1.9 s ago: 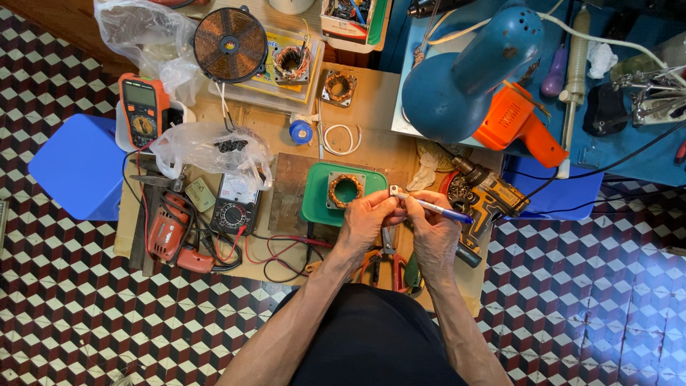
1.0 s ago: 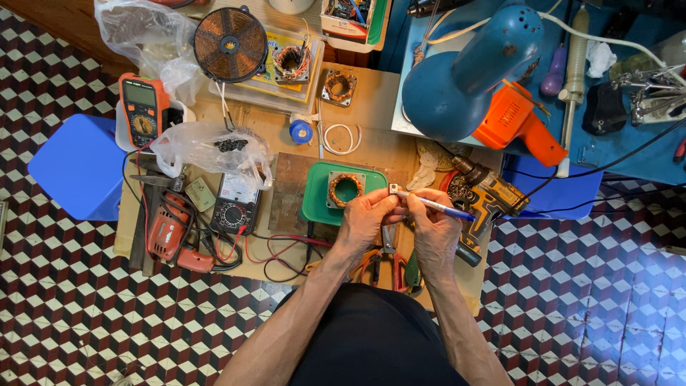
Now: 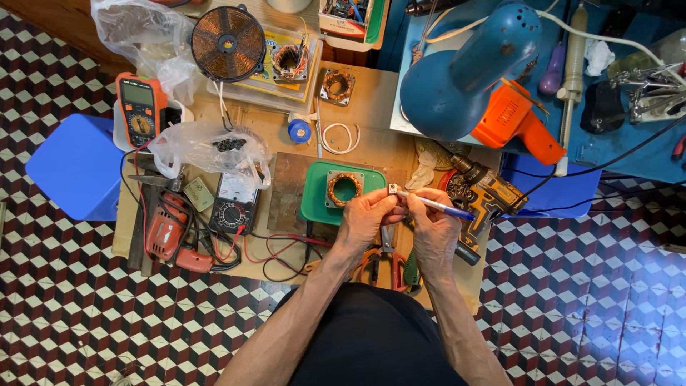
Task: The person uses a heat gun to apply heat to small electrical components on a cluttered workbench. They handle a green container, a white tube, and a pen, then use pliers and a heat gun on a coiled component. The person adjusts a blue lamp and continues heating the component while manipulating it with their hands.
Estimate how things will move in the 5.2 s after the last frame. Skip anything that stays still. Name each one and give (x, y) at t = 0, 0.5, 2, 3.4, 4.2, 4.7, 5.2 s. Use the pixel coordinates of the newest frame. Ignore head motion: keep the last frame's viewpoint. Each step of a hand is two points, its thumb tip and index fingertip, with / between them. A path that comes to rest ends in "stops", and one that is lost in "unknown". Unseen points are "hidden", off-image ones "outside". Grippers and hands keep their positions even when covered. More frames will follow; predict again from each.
blue and white marker pen: (438, 206) (440, 205) (463, 155) (394, 172) (350, 175) (361, 204) (355, 209)
small transistor with metal tab: (392, 189) (393, 188) (407, 161) (347, 90) (275, 179) (263, 182) (269, 198)
left hand: (392, 195)/(405, 193) (394, 195)/(405, 192) (402, 172)/(403, 170) (348, 103)/(348, 103) (284, 185)/(280, 185) (270, 189)/(267, 187) (292, 200)/(284, 187)
right hand: (414, 198)/(414, 195) (416, 197)/(416, 195) (451, 173)/(459, 166) (383, 189)/(384, 185) (342, 183)/(338, 180) (353, 213)/(349, 206) (348, 224)/(345, 218)

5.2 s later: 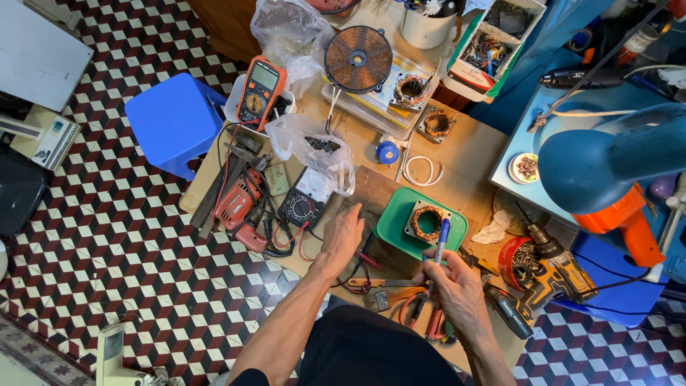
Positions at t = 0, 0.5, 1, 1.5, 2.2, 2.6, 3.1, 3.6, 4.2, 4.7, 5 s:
blue and white marker pen: (439, 251) (421, 245) (392, 220) (394, 217) (395, 214) (401, 218) (402, 209) (415, 19) outside (442, 9) hidden
small transistor with metal tab: (349, 212) (346, 227) stops
left hand: (364, 220)/(359, 204) (420, 241)/(424, 243) (375, 204)/(382, 212) (375, 203)/(382, 206) (378, 202)/(384, 204) (391, 207)/(394, 211) (401, 203)/(402, 205) (423, 23)/(416, 15) outside (439, 15)/outside (469, 228)/(454, 255)
right hand: (430, 263)/(424, 256) (412, 276)/(410, 265) (433, 258)/(427, 240) (439, 254)/(431, 240) (440, 248)/(433, 235) (437, 246)/(428, 233) (438, 236)/(427, 226) (436, 224)/(442, 208) (408, 191)/(417, 173) (465, 251)/(470, 238) (482, 263)/(467, 254)

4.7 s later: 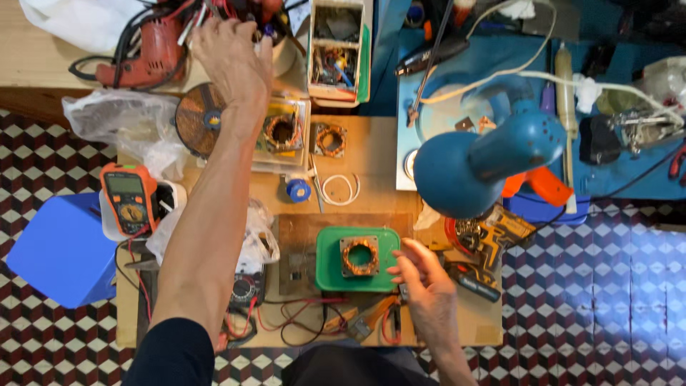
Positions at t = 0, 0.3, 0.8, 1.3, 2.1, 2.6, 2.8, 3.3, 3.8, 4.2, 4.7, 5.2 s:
green plastic container: (357, 259) (357, 259) (357, 259) (357, 259) (357, 259) (357, 259) (352, 256) (366, 244) (379, 247) stops
square stator with copper coil: (359, 256) (359, 256) (359, 256) (359, 256) (359, 256) (359, 256) (359, 256) (367, 241) (386, 244) stops
blue desk lamp: (485, 161) (485, 161) (485, 161) (485, 161) (485, 161) (485, 161) (485, 161) (485, 161) (485, 161) (491, 139) (490, 131) (482, 144)
thin wooden stick: hidden hidden hidden hidden (491, 223) (415, 266) (415, 266) (410, 241) (442, 232) (462, 201) hidden hidden
left hand: (268, 39)/(253, 24) (391, 261)/(390, 291) (457, 312)/(444, 346) (351, 286)/(357, 273) (364, 317)/(369, 314) (343, 263)/(304, 223) (308, 245)/(310, 232) (327, 234)/(338, 234) (454, 197)/(416, 121) (556, 127)/(519, 60) (571, 127)/(531, 53) (548, 137)/(521, 72)
right hand: (404, 265)/(405, 245) (422, 273)/(408, 265) (435, 288)/(417, 286) (551, 186)/(548, 187) (480, 259)/(477, 255) (404, 286)/(401, 283) (406, 272)/(403, 271) (409, 254)/(399, 248) (438, 252)/(432, 249) (459, 219)/(457, 217) (443, 186)/(446, 175) (421, 177)/(422, 156)

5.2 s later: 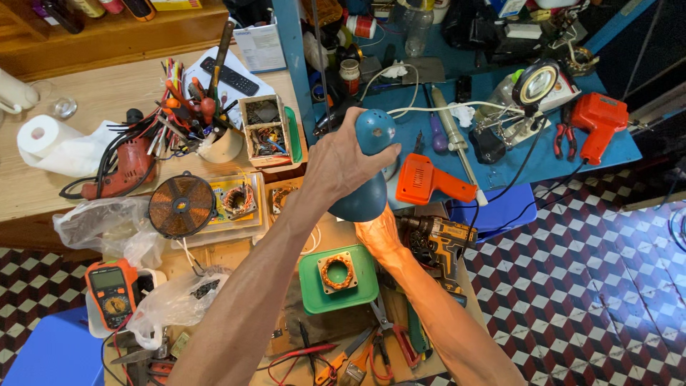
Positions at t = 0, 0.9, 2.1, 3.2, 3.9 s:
blue desk lamp: (362, 169) (346, 184) (338, 199) stops
orange soldering heat gun: (424, 180) (424, 180) (427, 174) (436, 320) (423, 313)
left hand: (396, 153)/(370, 119) (384, 171)/(363, 141) (287, 279)/(300, 290) (314, 259)/(311, 252) (319, 243)/(319, 241)
right hand: (355, 212)/(348, 195) (399, 217)/(394, 202) (449, 179)/(440, 151) (402, 331)/(404, 333) (394, 321)/(399, 336)

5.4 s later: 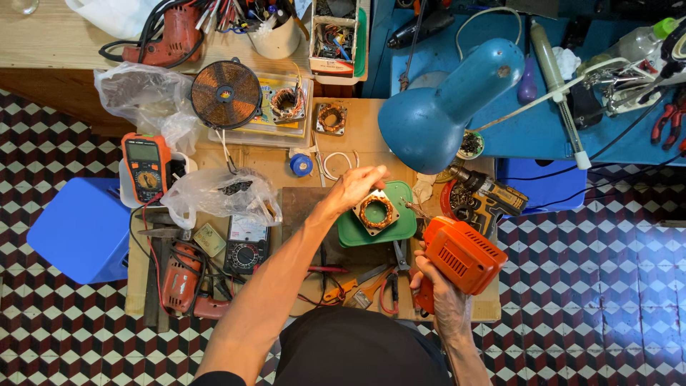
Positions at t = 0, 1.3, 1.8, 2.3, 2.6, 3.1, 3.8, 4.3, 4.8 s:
orange soldering heat gun: (461, 257) (453, 250) (445, 247) stops
left hand: (382, 169)/(386, 175) (372, 186)/(373, 183) (370, 189)/(373, 177) (374, 194)/(375, 177) (374, 196)/(373, 177) (373, 193)/(370, 177) (377, 196)/(373, 182) stops
right hand: (424, 261)/(426, 246) (417, 255)/(419, 243) (408, 257)/(409, 249) (406, 253)/(406, 250) (409, 250)/(409, 247) (413, 249)/(413, 244) (408, 249)/(410, 248) stops

